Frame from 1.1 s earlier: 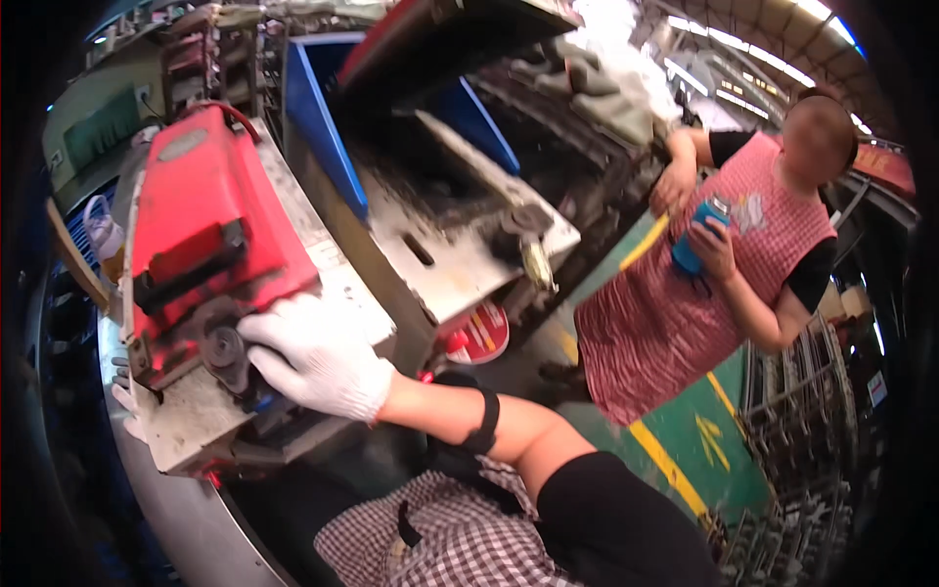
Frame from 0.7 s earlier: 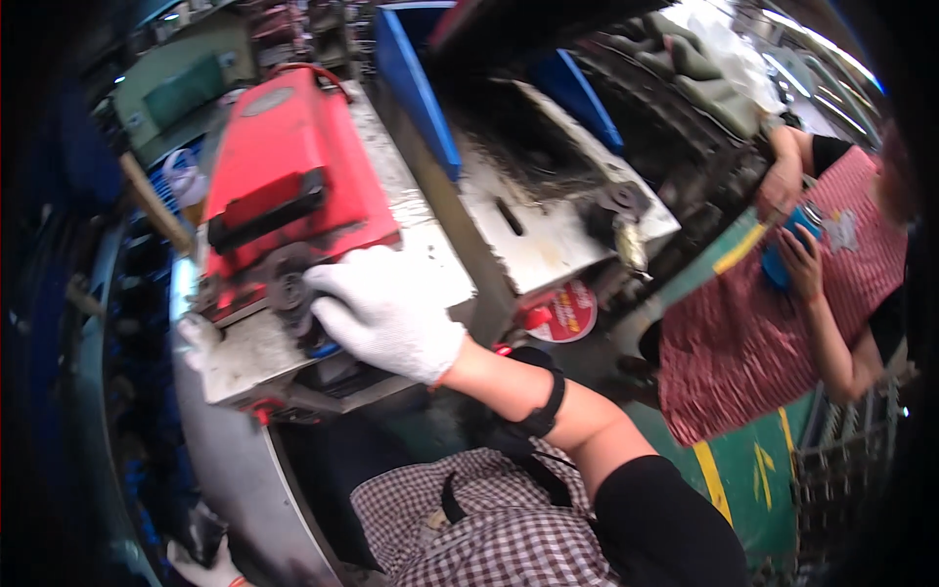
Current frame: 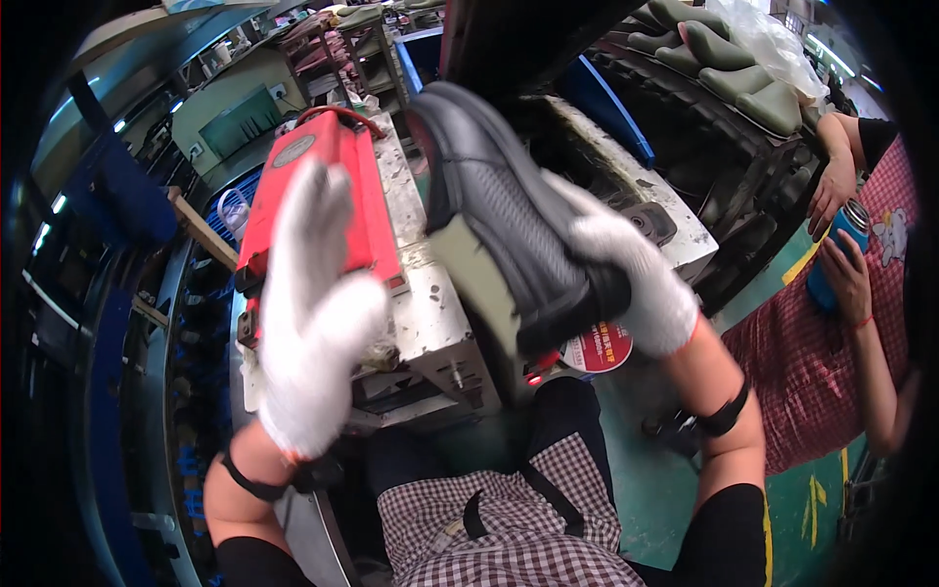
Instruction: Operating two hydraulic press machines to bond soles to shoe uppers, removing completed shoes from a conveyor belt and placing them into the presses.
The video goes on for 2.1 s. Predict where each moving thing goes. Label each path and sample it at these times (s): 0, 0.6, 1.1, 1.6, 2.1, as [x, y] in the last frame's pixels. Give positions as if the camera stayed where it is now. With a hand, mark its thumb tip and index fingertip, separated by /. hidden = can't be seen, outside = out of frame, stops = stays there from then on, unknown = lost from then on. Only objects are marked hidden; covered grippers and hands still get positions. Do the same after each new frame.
black shoe on a green last: [506, 223] [549, 158] [562, 156] hidden hidden
red press lid with black handle: [540, 38] [545, 26] [601, 58] [557, 132] [539, 122]
black press latch with taped lever: [650, 225] [650, 225] [650, 225] [645, 237] [627, 234]
left hand: [377, 272]/[322, 166] outside [540, 72]/[527, 54] [548, 210]/[533, 167] [551, 209]/[543, 183]
right hand: [582, 228]/[529, 180] [535, 161]/[562, 123] [619, 237]/[618, 192] [647, 303]/[637, 286] [635, 180]/[631, 147]

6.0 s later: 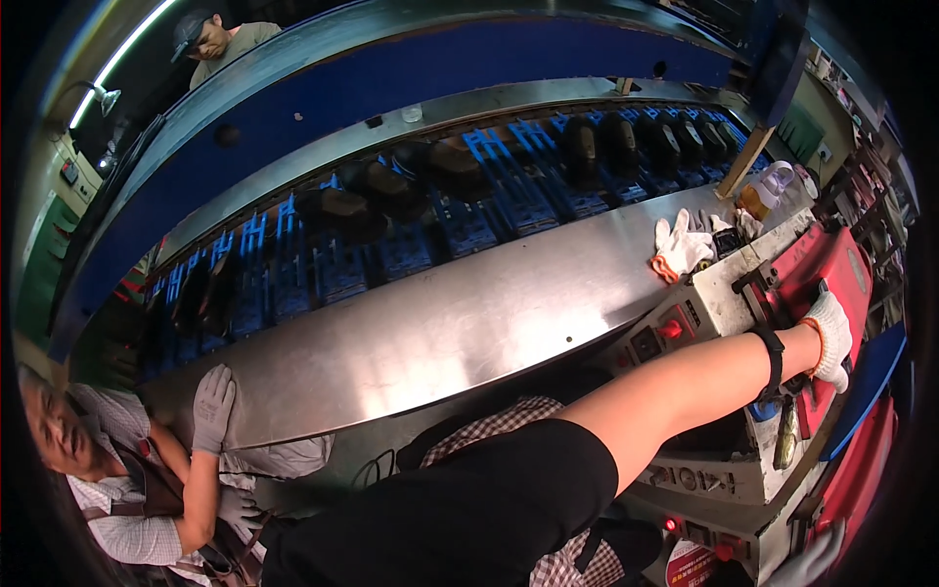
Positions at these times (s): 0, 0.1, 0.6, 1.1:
black press latch with taped lever: [785, 411] [785, 411] [785, 411] [746, 400]
left hand: [836, 394]/[833, 347] [835, 387]/[831, 342] [829, 397]/[826, 369] [831, 390]/[830, 367]
right hand: [829, 522]/[843, 504] [820, 480]/[830, 459] [802, 427]/[799, 393] [774, 391]/[776, 376]

